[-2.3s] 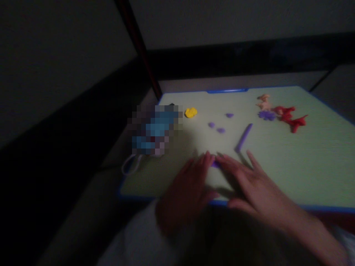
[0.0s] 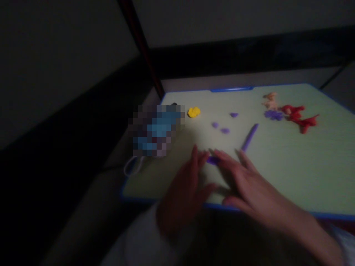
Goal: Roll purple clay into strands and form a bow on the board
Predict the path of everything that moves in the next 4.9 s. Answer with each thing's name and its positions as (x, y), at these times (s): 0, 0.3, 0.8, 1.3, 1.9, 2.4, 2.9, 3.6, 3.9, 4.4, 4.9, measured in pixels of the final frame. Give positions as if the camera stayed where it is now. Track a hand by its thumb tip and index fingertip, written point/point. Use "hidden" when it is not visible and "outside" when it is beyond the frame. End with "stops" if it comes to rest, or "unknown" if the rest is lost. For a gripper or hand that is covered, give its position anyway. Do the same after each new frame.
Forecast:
left hand: (216, 185)/(199, 146) (223, 196)/(214, 156) (218, 188)/(201, 148) (218, 185)/(200, 146) (224, 195)/(216, 154) (221, 194)/(216, 157) (221, 196)/(216, 158) (221, 193)/(216, 156) (220, 192)/(215, 156) (213, 186)/(201, 151) (212, 185)/(202, 152)
right hand: (219, 201)/(215, 161) (222, 194)/(219, 159) (217, 205)/(213, 163) (221, 205)/(214, 162) (224, 202)/(220, 163) (225, 202)/(220, 163) (230, 192)/(226, 159) (227, 202)/(221, 165) (226, 200)/(221, 164) (226, 199)/(220, 166) (224, 207)/(217, 164)

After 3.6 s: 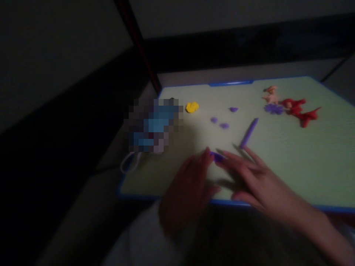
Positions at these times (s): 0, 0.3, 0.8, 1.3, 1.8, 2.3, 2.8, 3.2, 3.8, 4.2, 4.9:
left hand: (221, 189)/(215, 152) (220, 189)/(215, 152) (212, 182)/(200, 147) (212, 181)/(201, 148) (211, 180)/(200, 147) (210, 180)/(199, 147) (211, 179)/(199, 146) (209, 180)/(199, 147) (220, 192)/(213, 153) (221, 192)/(215, 153) (224, 199)/(222, 158)
right hand: (227, 198)/(220, 162) (226, 197)/(220, 160) (225, 195)/(219, 162) (224, 204)/(217, 161) (225, 201)/(221, 156) (226, 202)/(226, 154) (224, 200)/(220, 154) (223, 203)/(220, 155) (227, 191)/(229, 146) (227, 190)/(230, 146) (229, 187)/(231, 147)

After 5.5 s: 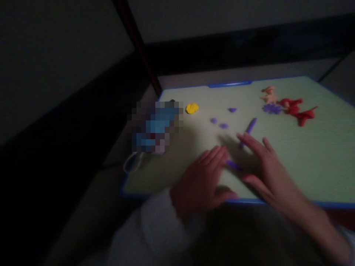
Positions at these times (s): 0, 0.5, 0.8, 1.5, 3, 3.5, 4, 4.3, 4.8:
tapered purple clay strand: (229, 163) (216, 155) (225, 160) (224, 160) (219, 156) (216, 155) (224, 158) (224, 160) (221, 158)
left hand: (242, 203)/(230, 157) (256, 222)/(246, 165) (232, 190)/(225, 143) (226, 197)/(222, 157) (241, 210)/(235, 164) (252, 225)/(243, 168) (221, 169)/(219, 142) (213, 152)/(212, 146) (214, 150)/(216, 148)
right hand: (239, 178)/(242, 138) (282, 166)/(280, 134) (256, 185)/(250, 154) (238, 200)/(230, 160) (255, 180)/(247, 154) (256, 179)/(248, 154) (260, 170)/(257, 168) (243, 171)/(246, 173) (244, 166)/(244, 172)

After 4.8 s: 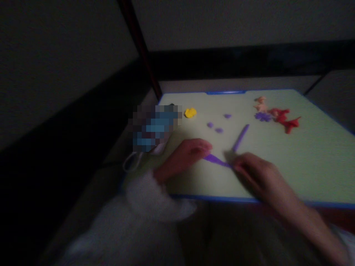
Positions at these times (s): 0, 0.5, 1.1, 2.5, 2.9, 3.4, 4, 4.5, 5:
tapered purple clay strand: (216, 160) (213, 158) (220, 155) (227, 159) (228, 158) (228, 161) (224, 160) (225, 162) (225, 163)
left hand: (210, 152)/(212, 151) (213, 151)/(219, 152) (217, 157)/(224, 149) (226, 164)/(227, 162) (228, 163)/(228, 163) (228, 160)/(227, 166) (228, 167)/(229, 165) (227, 170)/(229, 160) (225, 170)/(229, 161)
right hand: (236, 168)/(236, 174) (227, 156)/(227, 159) (238, 157)/(238, 156) (231, 164)/(225, 158) (230, 163)/(228, 160) (232, 163)/(229, 162) (229, 160)/(234, 174) (228, 169)/(227, 170) (227, 167)/(228, 171)

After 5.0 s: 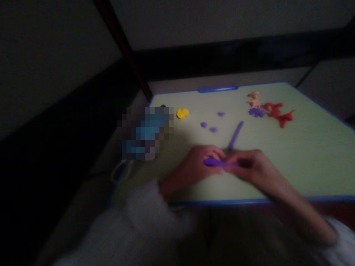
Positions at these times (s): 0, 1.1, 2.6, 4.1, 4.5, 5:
left hand: (222, 171)/(225, 161) (226, 169)/(225, 161) (221, 171)/(225, 162) (224, 164)/(223, 165) stops
right hand: (224, 168)/(225, 171) (229, 160)/(229, 175) (228, 163)/(230, 175) (230, 164)/(229, 175) (226, 165)/(231, 174) (233, 163)/(234, 175)

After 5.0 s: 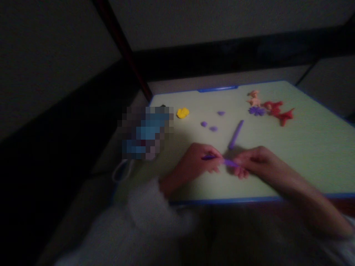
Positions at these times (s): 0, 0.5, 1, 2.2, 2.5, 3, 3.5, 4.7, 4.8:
tapered purple clay strand: (224, 161) (224, 161) (224, 162) (219, 165) (219, 164) (218, 164) (218, 165) (208, 164) (207, 165)
left hand: (224, 163)/(223, 165) (223, 162)/(223, 164) (225, 165)/(224, 165) (210, 179)/(211, 157) (211, 174)/(215, 156) (207, 171)/(212, 171) (209, 181)/(216, 161) (197, 185)/(209, 170) (197, 186)/(209, 172)
right hand: (233, 162)/(234, 174) (233, 158)/(233, 173) (227, 163)/(229, 172) (244, 183)/(237, 166) (241, 180)/(233, 167) (237, 168)/(231, 171) (239, 182)/(223, 169) (224, 191)/(213, 175) (222, 190)/(213, 174)

